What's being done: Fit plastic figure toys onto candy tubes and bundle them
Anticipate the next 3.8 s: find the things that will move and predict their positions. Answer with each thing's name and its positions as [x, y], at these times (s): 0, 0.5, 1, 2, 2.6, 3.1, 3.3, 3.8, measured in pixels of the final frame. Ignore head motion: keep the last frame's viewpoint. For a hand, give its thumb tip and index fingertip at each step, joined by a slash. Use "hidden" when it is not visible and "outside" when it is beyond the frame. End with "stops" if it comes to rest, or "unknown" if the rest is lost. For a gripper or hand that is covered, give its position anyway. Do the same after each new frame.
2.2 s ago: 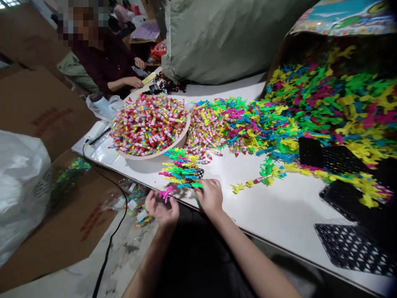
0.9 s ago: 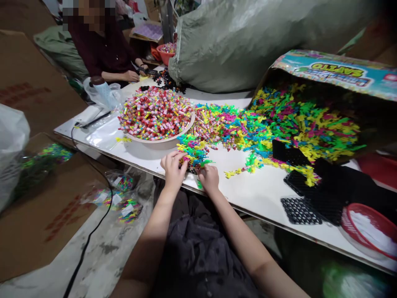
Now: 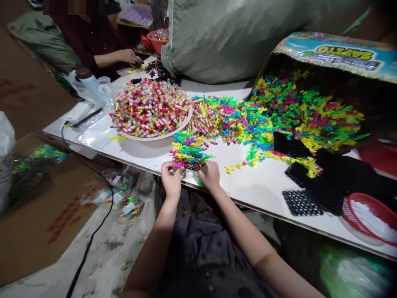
black grid holder filled with colorful candy toys: [190, 151] [189, 151] [190, 151] [196, 147] [211, 151] [210, 149] [211, 150] [209, 153]
pink plastic figure toy: [178, 166] [178, 168] [180, 166] [195, 162] [223, 161] [225, 163] [225, 164] [221, 165]
left hand: [181, 165]/[175, 165] [187, 171]/[178, 168] [189, 166]/[186, 169] [192, 174]/[192, 165] [204, 175]/[196, 164] [207, 166]/[194, 151] stops
right hand: [197, 166]/[199, 166] [197, 165]/[199, 166] [198, 165]/[200, 165] [223, 160]/[223, 158] [215, 163]/[213, 162] unknown

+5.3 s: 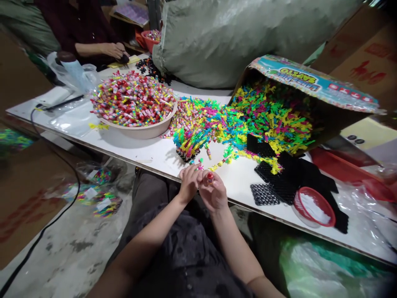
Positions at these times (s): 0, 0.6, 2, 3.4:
green plastic figure with blue tip: [182, 165] [182, 165] [182, 165] [176, 176]
pink plastic figure toy: hidden [154, 183] [101, 126] [101, 126]
candy tube with red cap: [210, 177] [167, 178] [208, 168] hidden
left hand: [201, 175]/[203, 171] [159, 178]/[154, 177] unknown
right hand: [213, 181]/[209, 184] [169, 181]/[168, 179] [206, 171]/[207, 164] [226, 158]/[224, 156]

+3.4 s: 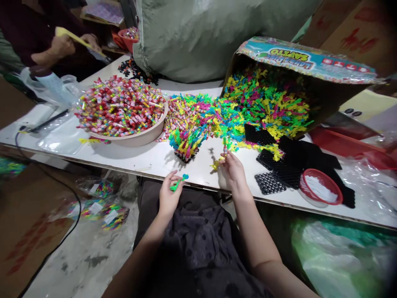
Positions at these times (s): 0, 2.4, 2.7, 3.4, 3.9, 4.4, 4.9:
green plastic figure with blue tip: [179, 182] [158, 159] stops
pink plastic figure with yellow band: hidden [221, 123] [217, 155] [160, 189] [160, 195] [158, 197] [157, 198]
candy tube with red cap: hidden hidden hidden [192, 185] [194, 195] stops
right hand: [228, 154]/[224, 151] [219, 122]/[221, 124] [220, 148]/[221, 150] [193, 188]/[192, 180] [185, 198]/[187, 192] [183, 200]/[184, 193] [184, 198]/[182, 194]

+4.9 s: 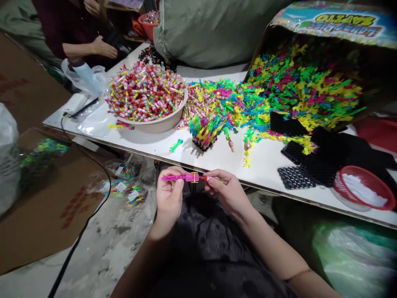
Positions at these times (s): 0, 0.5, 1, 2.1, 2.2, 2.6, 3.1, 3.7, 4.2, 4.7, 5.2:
pink plastic figure with yellow band: [181, 177] [183, 177] [180, 177] [186, 173] [192, 169] [236, 139] [240, 134] [224, 138] [216, 136] [217, 135] [215, 138]
candy tube with red cap: [213, 180] [214, 180] [208, 180] [206, 180] [208, 175] [237, 154] [231, 145] [216, 142] hidden hidden hidden
left hand: [182, 179]/[178, 177] [187, 180]/[181, 177] [191, 176]/[180, 166] [197, 174]/[189, 164] [201, 171]/[192, 159] [202, 157]/[190, 143] [204, 150]/[191, 135] stops
right hand: [206, 180]/[204, 177] [207, 180]/[204, 177] [202, 183]/[200, 177] [201, 184]/[201, 179] [205, 179]/[206, 177] [235, 159]/[232, 158] [233, 146]/[232, 143] [213, 142]/[215, 144] [212, 143]/[211, 143] stops

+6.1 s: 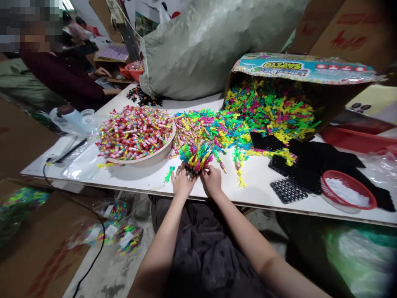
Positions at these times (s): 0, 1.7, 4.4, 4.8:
left hand: [195, 175]/[185, 162] [198, 179]/[177, 167] [152, 203]/[150, 196] [174, 179]/[169, 171]

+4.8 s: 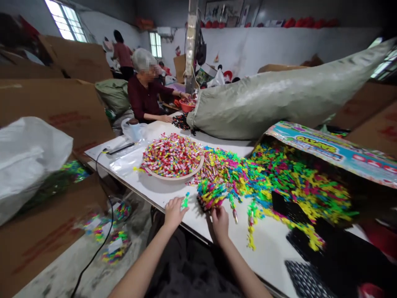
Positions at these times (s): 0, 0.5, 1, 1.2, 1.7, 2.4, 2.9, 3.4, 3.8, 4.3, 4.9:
black grid holder filled with colorful candy toys: [212, 195] [206, 193] stops
green plastic figure with blue tip: [185, 201] [169, 220] [176, 218] [174, 226] [172, 241] [174, 239] [176, 239] [224, 211] stops
green figure on a candy tube: [233, 208] [233, 203] [234, 204] [235, 208] [222, 185] [215, 204] [215, 205] [215, 200] stops
left hand: [187, 208]/[185, 197] [170, 223]/[169, 215] [179, 220]/[176, 213] [176, 229]/[175, 222] [174, 244]/[173, 238] [175, 240]/[173, 239] [177, 241]/[177, 240] [225, 209]/[225, 209] [224, 211]/[224, 212] stops
right hand: [214, 208]/[213, 211] [237, 211]/[238, 205] [237, 216]/[236, 219] [229, 213]/[229, 214] [219, 190]/[218, 191] [213, 205]/[214, 208] [213, 205]/[213, 208] [213, 203]/[214, 206] [213, 203]/[213, 207] [213, 204]/[213, 203] [216, 202]/[215, 202]

